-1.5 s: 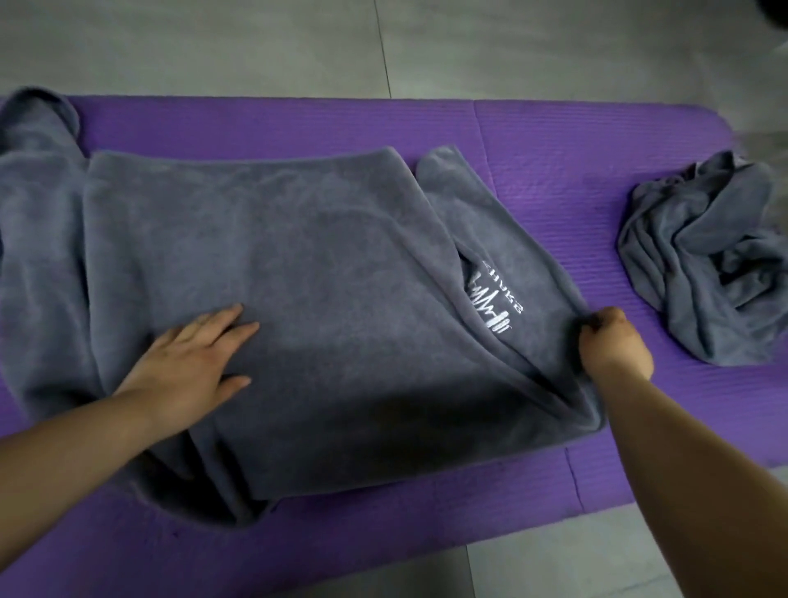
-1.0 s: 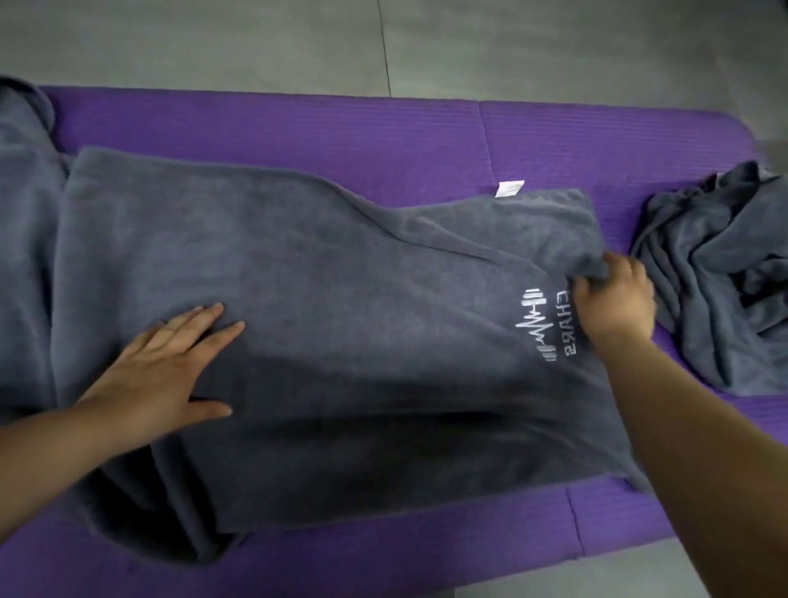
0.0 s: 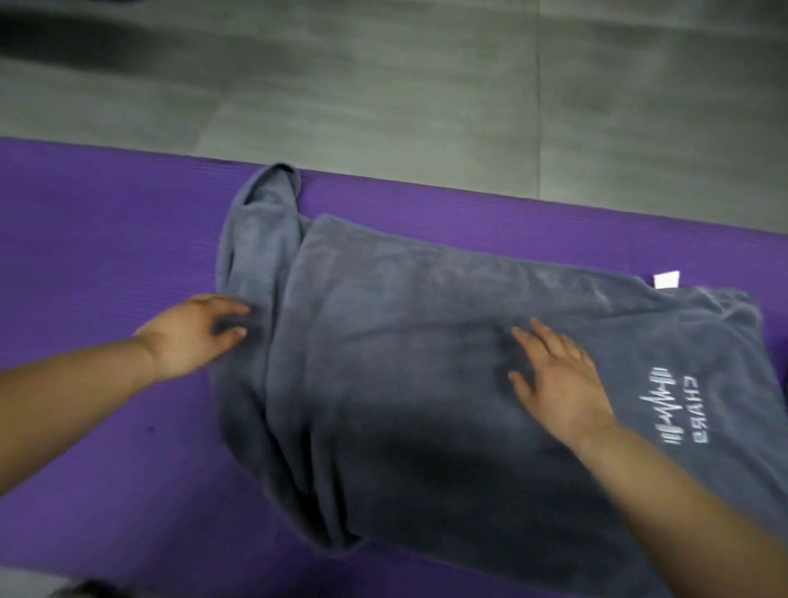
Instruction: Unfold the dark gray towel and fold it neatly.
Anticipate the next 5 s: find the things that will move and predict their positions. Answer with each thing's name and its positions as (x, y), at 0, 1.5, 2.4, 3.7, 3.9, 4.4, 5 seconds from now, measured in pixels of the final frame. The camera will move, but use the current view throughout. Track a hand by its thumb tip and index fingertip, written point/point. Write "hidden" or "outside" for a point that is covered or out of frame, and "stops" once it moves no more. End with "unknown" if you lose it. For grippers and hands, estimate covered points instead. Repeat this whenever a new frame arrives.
dark gray towel with white logo: (437, 395) (261, 339) (309, 336) (312, 359) (273, 356) (304, 349) (325, 350)
left hand: (244, 330)/(252, 308) outside (141, 191)/(126, 158) outside outside (39, 296)/(45, 291) (157, 224)/(171, 206)
right hand: (517, 389)/(522, 352) (252, 339)/(303, 309) (274, 371)/(300, 333) (165, 517)/(179, 500) (182, 400)/(218, 392) (254, 366)/(300, 342) (264, 364)/(303, 343)

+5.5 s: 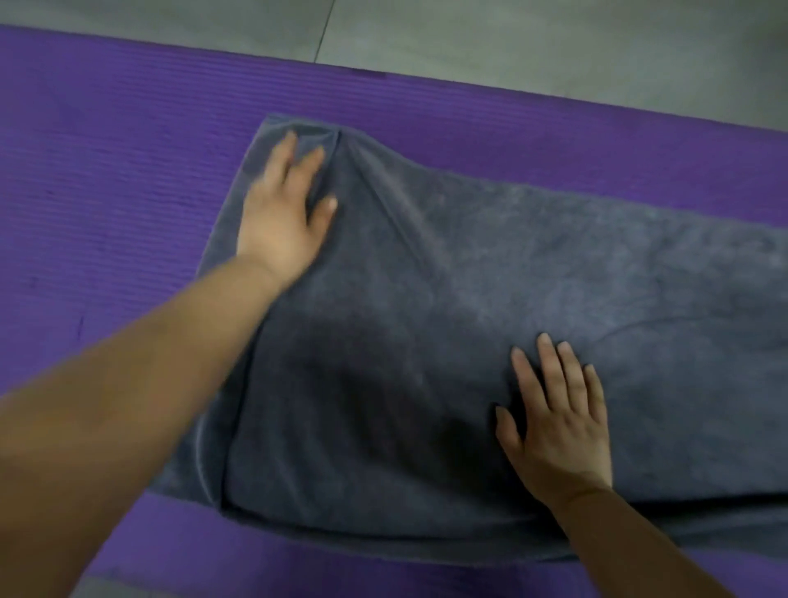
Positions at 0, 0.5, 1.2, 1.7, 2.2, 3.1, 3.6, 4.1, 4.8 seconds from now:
dark gray towel with white logo: (591, 370) (586, 382) (596, 363) (602, 403) (623, 440) (598, 417) (719, 474) (734, 466) outside
left hand: (331, 196)/(313, 149) (416, 365)/(428, 307) (739, 578)/(710, 551) outside (296, 419)/(304, 371) (178, 484)/(163, 465) (316, 452)/(355, 450) (326, 236)/(303, 188) outside
right hand: (499, 392)/(519, 345) (717, 430)/(684, 363) outside outside (748, 558)/(742, 464) (409, 433)/(418, 397) (388, 482)/(365, 447) (480, 493)/(430, 448) outside

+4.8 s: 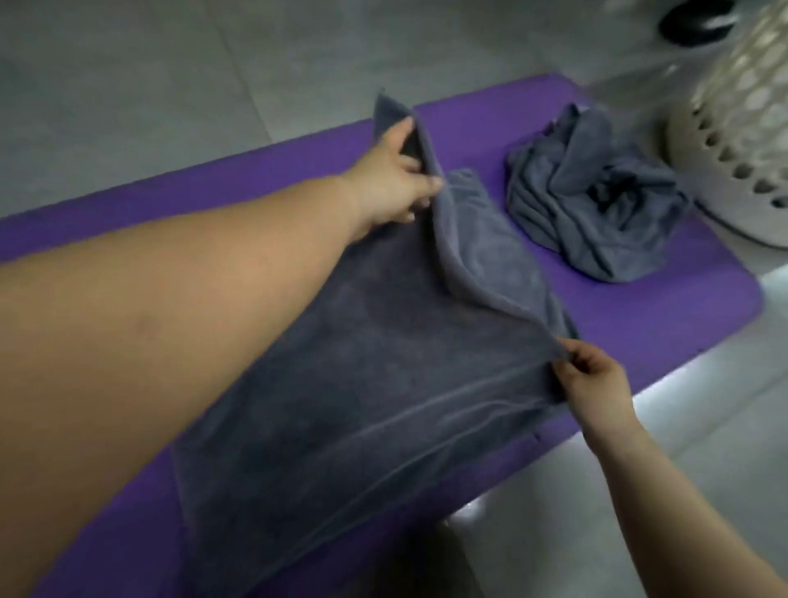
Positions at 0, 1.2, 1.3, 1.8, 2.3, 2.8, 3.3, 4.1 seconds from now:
dark gray towel with white logo: (363, 376) (348, 328) (348, 330) (354, 318) outside hidden hidden hidden
left hand: (435, 183)/(415, 122) (325, 584)/(352, 504) (321, 579)/(339, 515) (206, 440)/(214, 448) unknown
right hand: (552, 363)/(536, 345) (574, 375)/(589, 357) (584, 378)/(599, 363) (615, 353)/(617, 361) outside unknown

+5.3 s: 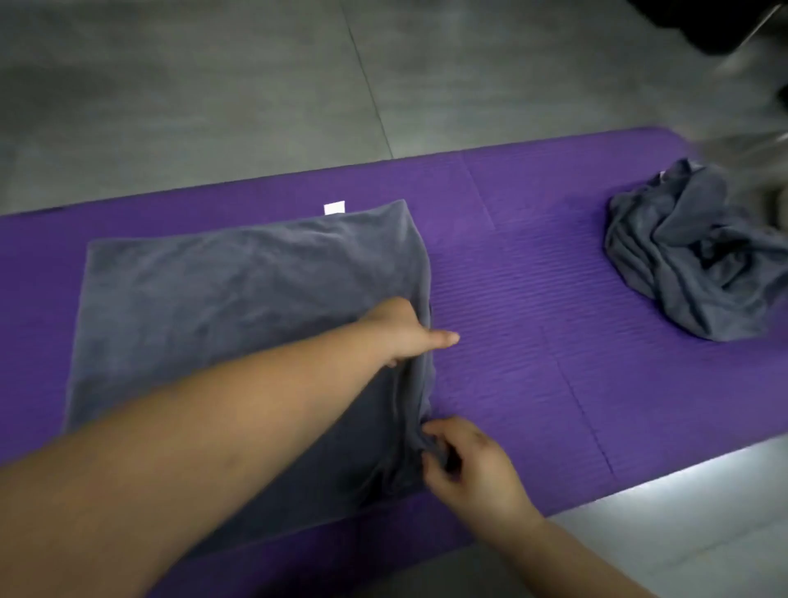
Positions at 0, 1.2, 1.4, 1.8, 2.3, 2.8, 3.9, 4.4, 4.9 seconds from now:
dark gray towel with white logo: (252, 345) (172, 384) (177, 386) (172, 378) (161, 382) (151, 375) (98, 455) (185, 383) (150, 379)
left hand: (453, 335)/(416, 340) (195, 255)/(193, 228) (190, 255)/(183, 229) (170, 242)/(162, 236) (108, 253)/(73, 222) (46, 561)/(40, 511) outside/(8, 542) (94, 322)/(89, 304) (61, 408)/(58, 358)
right hand: (423, 456)/(416, 425) outside/(104, 553) outside/(108, 549) outside/(98, 561) outside/(49, 585) (236, 571)/(225, 531) (234, 450)/(201, 453) (251, 298)/(250, 286) (230, 295)/(245, 273)

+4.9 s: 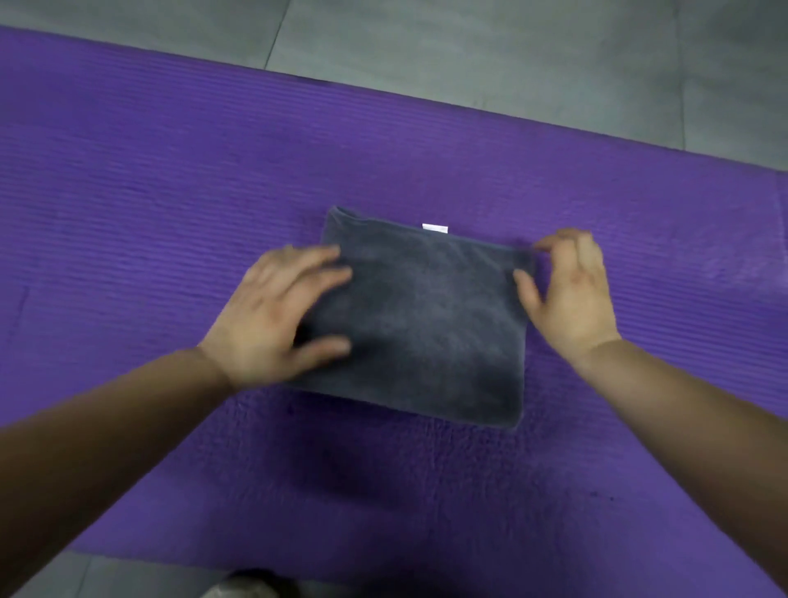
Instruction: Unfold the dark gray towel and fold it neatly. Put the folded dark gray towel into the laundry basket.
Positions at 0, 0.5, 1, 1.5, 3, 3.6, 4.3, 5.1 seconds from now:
dark gray towel with white logo: (416, 321) (411, 313) (410, 398) (403, 350) outside hidden hidden hidden
left hand: (357, 326)/(343, 263) (290, 370)/(314, 323) (307, 451)/(295, 429) (311, 303)/(287, 303) unknown
right hand: (515, 262)/(534, 241) (490, 426)/(487, 381) (531, 453)/(523, 414) (504, 320)/(501, 299) unknown

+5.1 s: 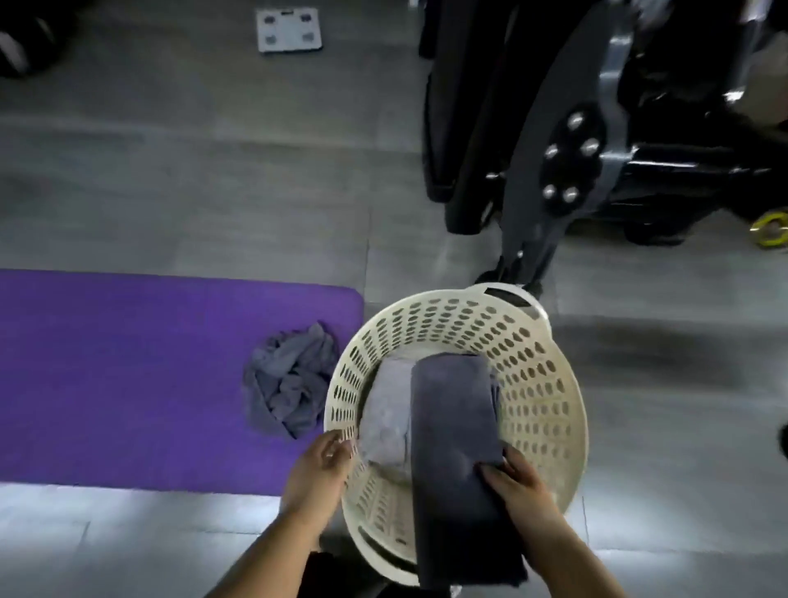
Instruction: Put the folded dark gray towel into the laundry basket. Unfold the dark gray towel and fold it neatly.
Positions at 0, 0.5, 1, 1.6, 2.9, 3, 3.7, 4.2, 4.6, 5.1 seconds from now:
dark gray towel with white logo: (461, 466) (389, 400) (382, 401) (383, 403) hidden hidden (344, 402) (344, 402) (344, 402) hidden
second dark gray towel: (291, 380) (291, 380) (291, 380) (291, 380) (267, 381) (242, 379) outside hidden hidden hidden
left hand: (348, 440)/(344, 434) (330, 406)/(332, 398) (334, 408)/(333, 397) (336, 407)/(332, 392) (163, 458)/(163, 461) (147, 452)/(145, 454) outside unknown
right hand: (477, 471)/(473, 448) (406, 401)/(405, 391) (395, 418)/(393, 401) (377, 405)/(386, 377) (254, 357)/(265, 354) (230, 348)/(237, 345) outside unknown

